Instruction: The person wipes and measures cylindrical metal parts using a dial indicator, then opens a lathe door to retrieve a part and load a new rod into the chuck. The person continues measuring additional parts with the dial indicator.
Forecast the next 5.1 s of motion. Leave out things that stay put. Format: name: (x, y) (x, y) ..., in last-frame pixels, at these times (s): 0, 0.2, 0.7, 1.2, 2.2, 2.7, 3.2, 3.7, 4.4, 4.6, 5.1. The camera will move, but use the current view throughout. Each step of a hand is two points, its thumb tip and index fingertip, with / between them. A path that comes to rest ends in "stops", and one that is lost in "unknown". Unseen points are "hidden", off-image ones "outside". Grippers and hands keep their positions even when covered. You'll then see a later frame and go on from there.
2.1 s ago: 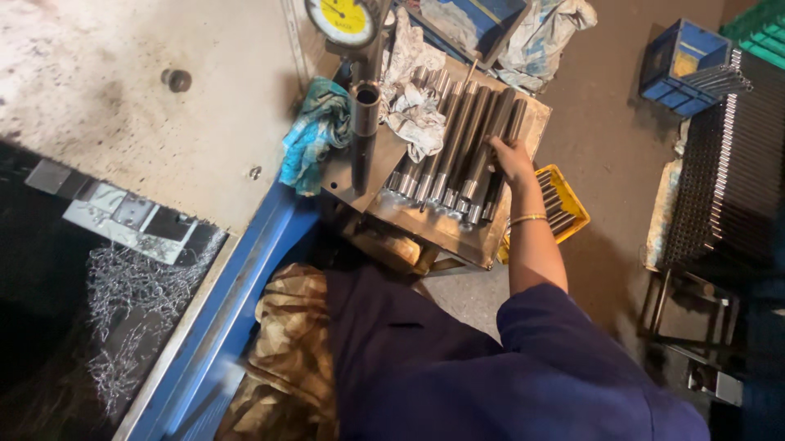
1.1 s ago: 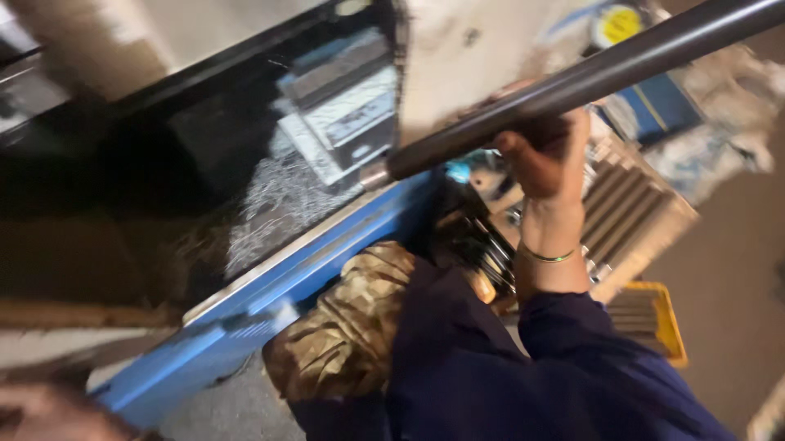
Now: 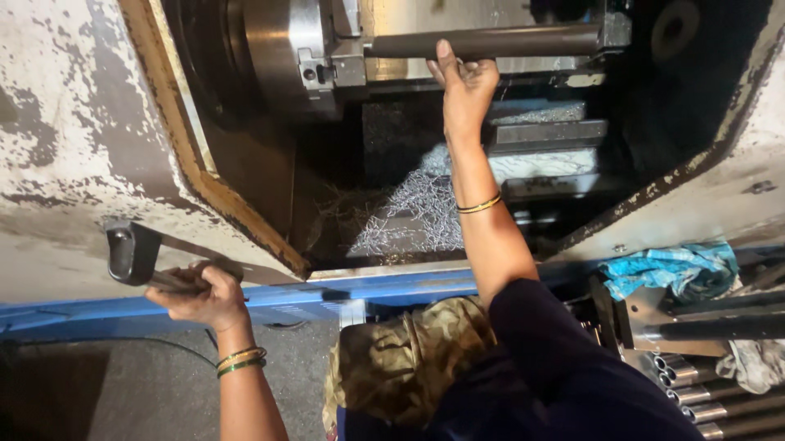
dark steel tube with machined end: (483, 44) (474, 45) (434, 46) (419, 48) (391, 48) (387, 47) (384, 53) stops
white sliding lathe door with handle: (92, 165) (89, 164) (80, 160) (90, 162) (97, 166) (95, 171) (86, 182) (90, 200) (84, 215) (85, 216) (89, 210)
left hand: (198, 271)/(169, 273) (199, 271)/(174, 275) (198, 272)/(175, 279) (200, 273)/(169, 276) (204, 270)/(160, 273) (202, 272)/(163, 278) (203, 283)/(161, 294) (200, 292)/(166, 322) (195, 296)/(159, 321) (195, 298)/(156, 325) (198, 291)/(156, 314)
right hand: (446, 46)/(450, 45) (451, 42)/(452, 46) (409, 43)/(415, 61) (401, 58)/(420, 52) (389, 82)/(424, 40) (423, 44)/(445, 17) outside outside outside stops

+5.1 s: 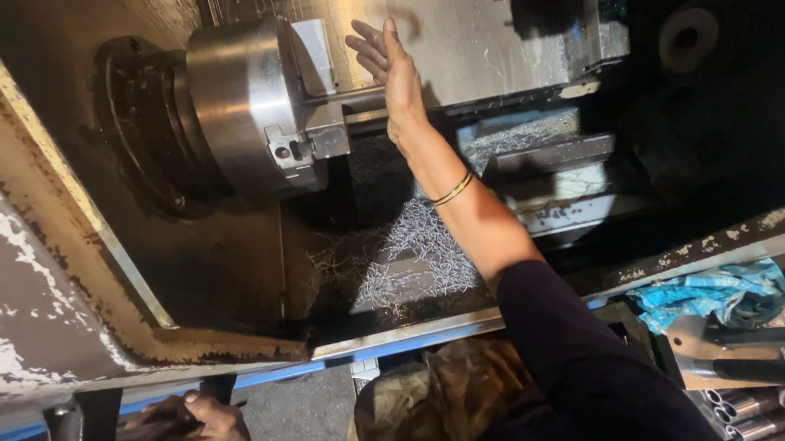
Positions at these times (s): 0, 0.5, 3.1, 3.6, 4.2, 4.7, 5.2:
white sliding lathe door with handle: (43, 331) (43, 309) (426, 158) (460, 217) stops
steel tube with shiny bored end: (742, 369) (742, 369) (742, 369) (742, 369) (742, 369) outside outside
left hand: (187, 395)/outside (180, 395)/(135, 425) (588, 327)/(566, 294) (550, 400)/(541, 360) (412, 393)/(416, 375) (419, 396)/(421, 379) (419, 394)/(420, 378)

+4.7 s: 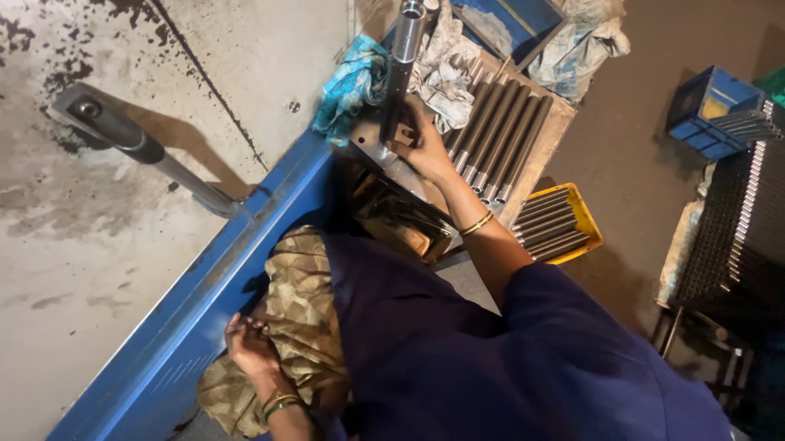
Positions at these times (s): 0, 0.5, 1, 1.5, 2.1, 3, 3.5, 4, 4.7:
steel tube with shiny bored end: (400, 71) (403, 64) (399, 74) (399, 74) (396, 59) (354, 76) (363, 90) (341, 92) (372, 95)
stained white wiping rag: (446, 98) (446, 98) (446, 98) (446, 83) (420, 20) (422, 103) (403, 150) (382, 154) (457, 85)
left hand: (238, 325)/(234, 313) (240, 324)/(234, 312) (268, 274)/(267, 265) (396, 122)/(357, 78) (417, 72)/(396, 34) (382, 76)/(365, 52) (398, 86)/(382, 61) (366, 79)/(347, 64) (394, 90)/(376, 70)
right hand: (388, 146)/(401, 100) (381, 128)/(391, 96) (445, 108)/(441, 70) (455, 86)/(457, 75) (405, 25)/outside (434, 75)/(425, 75) (409, 90)/(388, 95) (377, 164)/(370, 130) (439, 104)/(443, 66)

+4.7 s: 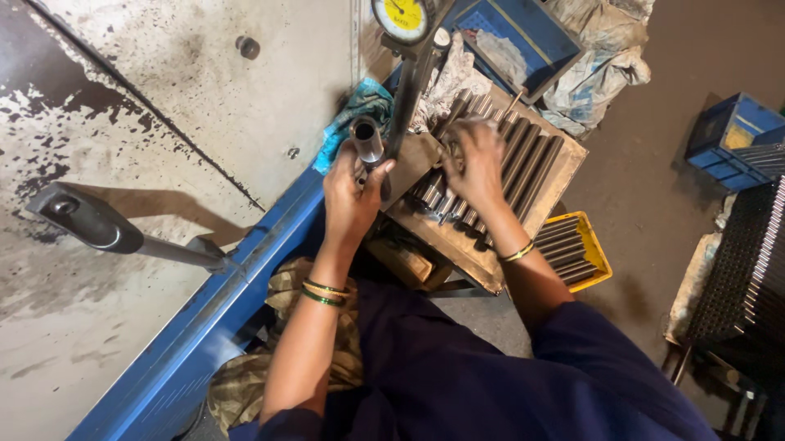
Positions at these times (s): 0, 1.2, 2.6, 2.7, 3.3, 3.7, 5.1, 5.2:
steel tube with shiny bored end: (370, 153) (405, 127) (403, 117) (403, 116) (403, 111) (402, 112) (399, 129) (399, 128)
stained white wiping rag: (461, 141) (482, 142) stops
left hand: (390, 162)/(372, 141) (276, 275)/(265, 259) (233, 338)/(234, 324) stops
right hand: (442, 158)/(446, 124) (385, 193)/(393, 161) (377, 183)/(389, 152) (377, 182)/(389, 151) (377, 178)/(387, 148) (377, 179)/(387, 146) (376, 191)/(390, 167) (376, 191)/(391, 167)

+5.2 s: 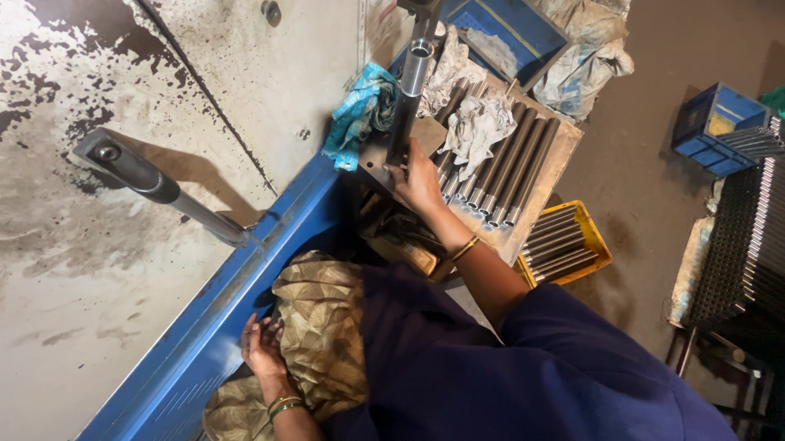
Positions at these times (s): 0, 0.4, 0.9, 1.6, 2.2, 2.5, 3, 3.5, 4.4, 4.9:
long dial bore gauge: hidden hidden hidden hidden hidden hidden hidden (436, 63) outside outside
left hand: (252, 323)/(252, 311) (252, 323)/(251, 313) (251, 323)/(251, 312) (252, 323)/(251, 313) (252, 325)/(250, 314) (251, 326)/(251, 314) (257, 319)/(258, 309) (265, 306)/(269, 298) (280, 287)/(278, 277) (368, 133)/(368, 112)
right hand: (387, 167)/(401, 142) (386, 160)/(405, 134) (386, 154)/(403, 126) (386, 156)/(403, 121) (384, 163)/(403, 135) (416, 164)/(413, 143) (435, 65)/(435, 59) (422, 53)/(416, 48) outside outside

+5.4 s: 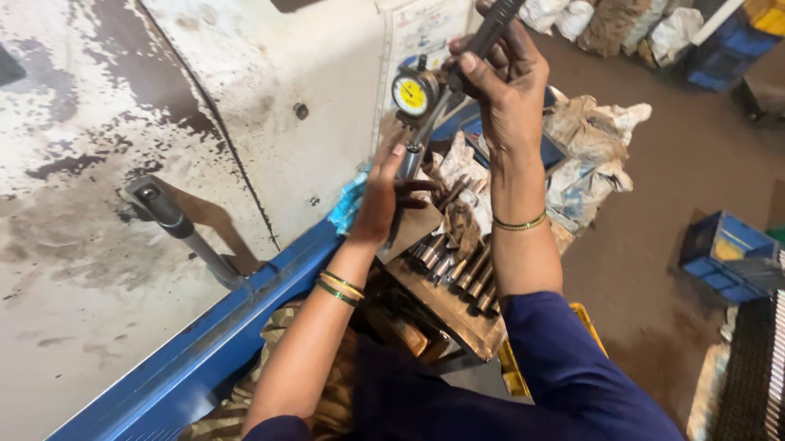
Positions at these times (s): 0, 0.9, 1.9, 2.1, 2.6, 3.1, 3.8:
steel tube with shiny bored end: (404, 184) (402, 196) (402, 204) stops
long dial bore gauge: (464, 67) (462, 69) (450, 79) (449, 79) (434, 73) (425, 67) (417, 66)
left hand: (397, 148)/(404, 128) (395, 163)/(417, 158) (400, 171)/(417, 158) (400, 171)/(416, 158) (395, 167)/(411, 159) stops
right hand: (462, 58)/(481, 12) (445, 77)/(472, 19) (432, 93)/(457, 31) (431, 93)/(459, 29) (413, 98)/(434, 39) (406, 101)/(430, 35) (403, 101)/(420, 38)

